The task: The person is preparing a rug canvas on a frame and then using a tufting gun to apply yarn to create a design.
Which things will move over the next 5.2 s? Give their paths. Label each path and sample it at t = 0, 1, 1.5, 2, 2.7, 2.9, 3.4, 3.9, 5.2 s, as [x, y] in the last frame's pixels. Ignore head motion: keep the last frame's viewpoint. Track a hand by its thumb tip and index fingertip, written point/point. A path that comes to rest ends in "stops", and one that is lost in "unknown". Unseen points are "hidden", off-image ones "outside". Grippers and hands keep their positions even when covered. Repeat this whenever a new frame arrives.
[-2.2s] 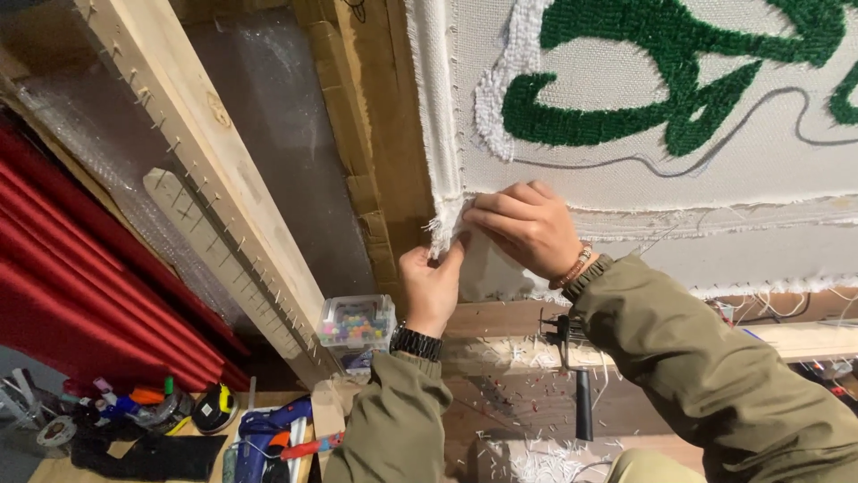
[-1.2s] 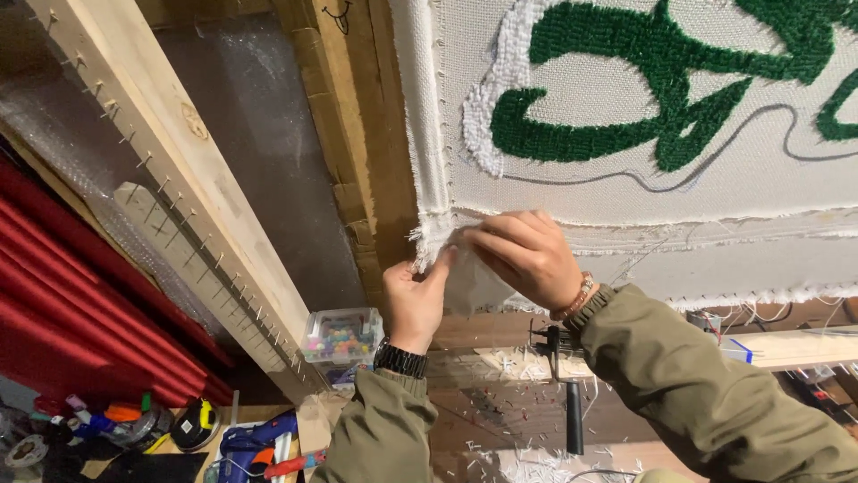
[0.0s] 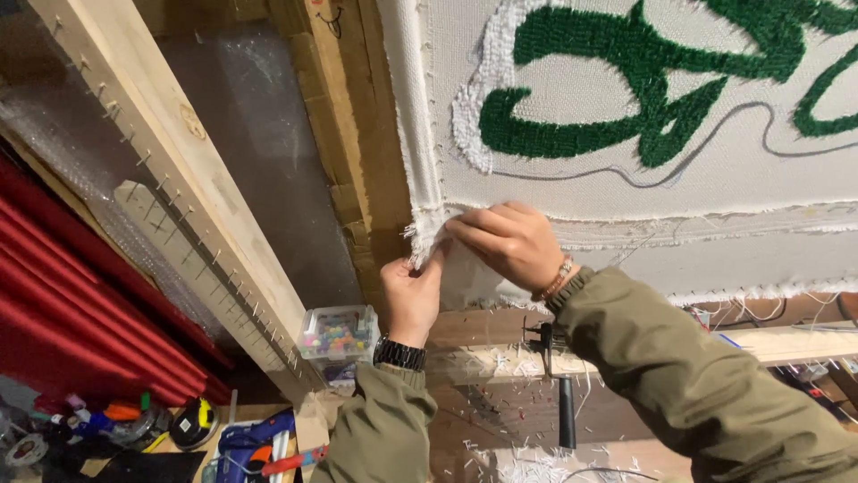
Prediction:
left hand: [446, 240]/[448, 264] [452, 264]/[454, 259] [449, 241]/[450, 259] [454, 241]/[451, 261] [446, 245]/[438, 263] [442, 243]/[434, 260] [432, 225]/[421, 236] [434, 220]/[401, 207] [441, 226]/[436, 230]
right hand: [459, 231]/[455, 228] [461, 233]/[453, 228] [458, 232]/[449, 227] [458, 232]/[450, 228] [443, 272]/[463, 237] [451, 264]/[454, 242] [440, 277]/[439, 264] [442, 246]/[424, 248] [445, 245]/[422, 248]

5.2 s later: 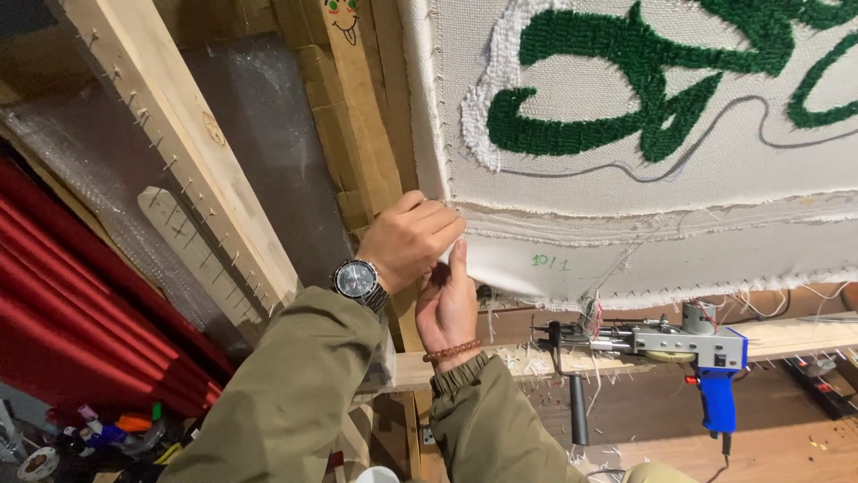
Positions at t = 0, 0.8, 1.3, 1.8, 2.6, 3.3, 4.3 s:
white rug canvas with green lettering: [637, 150] [620, 154] [627, 158] [641, 155] [639, 153] stops
left hand: [456, 224]/[451, 229] [452, 224]/[450, 228] [458, 232]/[454, 235] stops
right hand: [459, 243]/[435, 247] [449, 248]/[428, 238] [450, 243]/[431, 242] [446, 244]/[438, 242] [467, 254]/[458, 272] [456, 255]/[442, 252] [476, 236]/[469, 262]

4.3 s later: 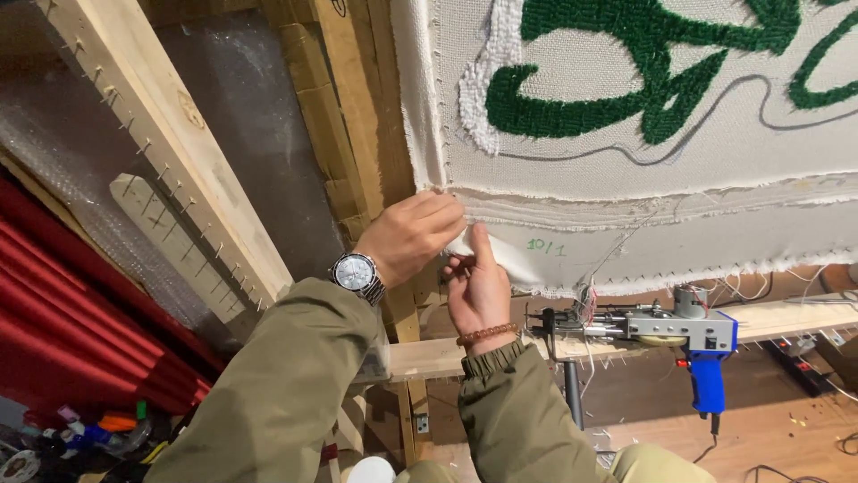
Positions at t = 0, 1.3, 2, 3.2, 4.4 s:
right hand: [475, 224]/[467, 250] [460, 249]/[448, 267] [459, 235]/[443, 253] [471, 246]/[465, 260] [459, 246]/[447, 259]

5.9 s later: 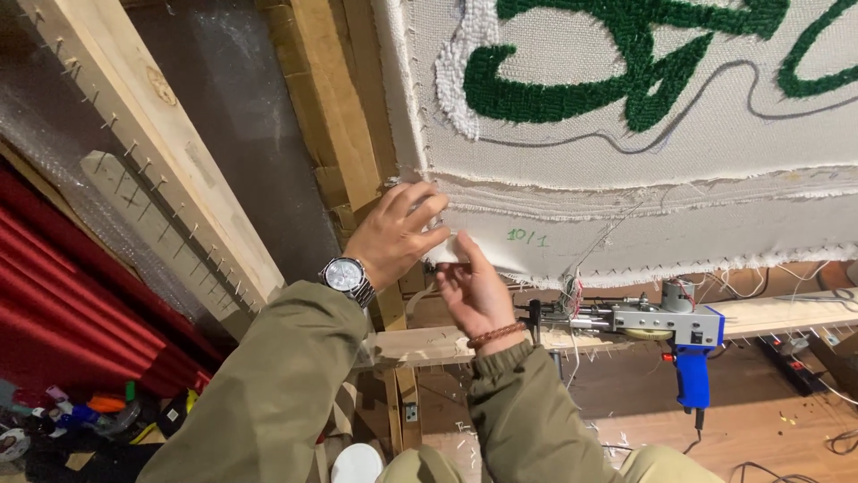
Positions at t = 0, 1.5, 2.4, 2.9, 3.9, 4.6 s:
white rug canvas with green lettering: [623, 129] [610, 130] [605, 128] [606, 131] [596, 129] [594, 131]
left hand: [436, 224]/[443, 225] [436, 236]/[442, 232] [443, 229]/[447, 222] [432, 244]/[439, 241] stops
right hand: [458, 232]/[451, 249] [452, 258]/[441, 274] [444, 249]/[435, 265] [443, 246]/[432, 268] [444, 264]/[432, 272] [444, 266]/[429, 271]

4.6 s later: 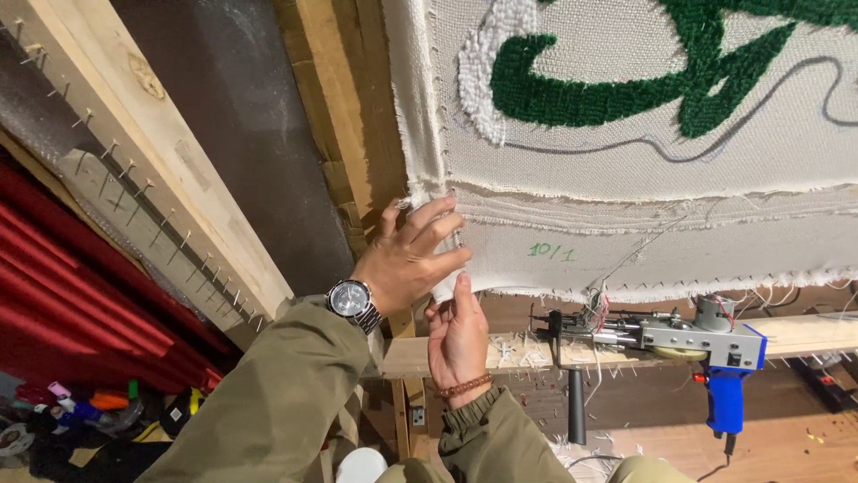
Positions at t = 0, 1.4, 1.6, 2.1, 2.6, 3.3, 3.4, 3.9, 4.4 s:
white rug canvas with green lettering: [652, 137] [660, 130] [693, 106] stops
left hand: [450, 256]/[465, 252] [457, 261]/[473, 247] [449, 266]/[478, 252] [501, 236]/[515, 174] [514, 207]/[508, 124] [520, 168]/[493, 70] [519, 148]/[490, 41] [512, 130]/[463, 9] [502, 141]/[461, 22]
right hand: [465, 276]/[448, 280] [456, 285]/[451, 284] [494, 282]/[496, 271] [501, 255]/[523, 205] [525, 210]/[560, 146] [551, 136]/[583, 51] [544, 104]/[572, 5] [536, 49]/outside [555, 35]/outside

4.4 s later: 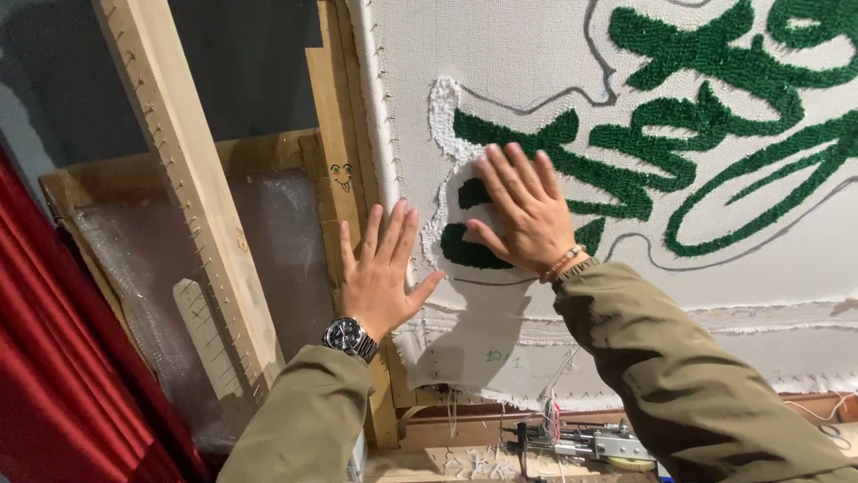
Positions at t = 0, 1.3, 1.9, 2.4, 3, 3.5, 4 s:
blue and silver tufting gun: [597, 444] [597, 444] [644, 418] [670, 436] [709, 431] [790, 383] hidden
left hand: [443, 276]/[415, 212] [531, 448]/[519, 459] [561, 480]/outside outside outside outside outside/[512, 470]
right hand: [466, 220]/[477, 159] [738, 389]/[725, 410] [691, 463]/outside outside outside outside outside

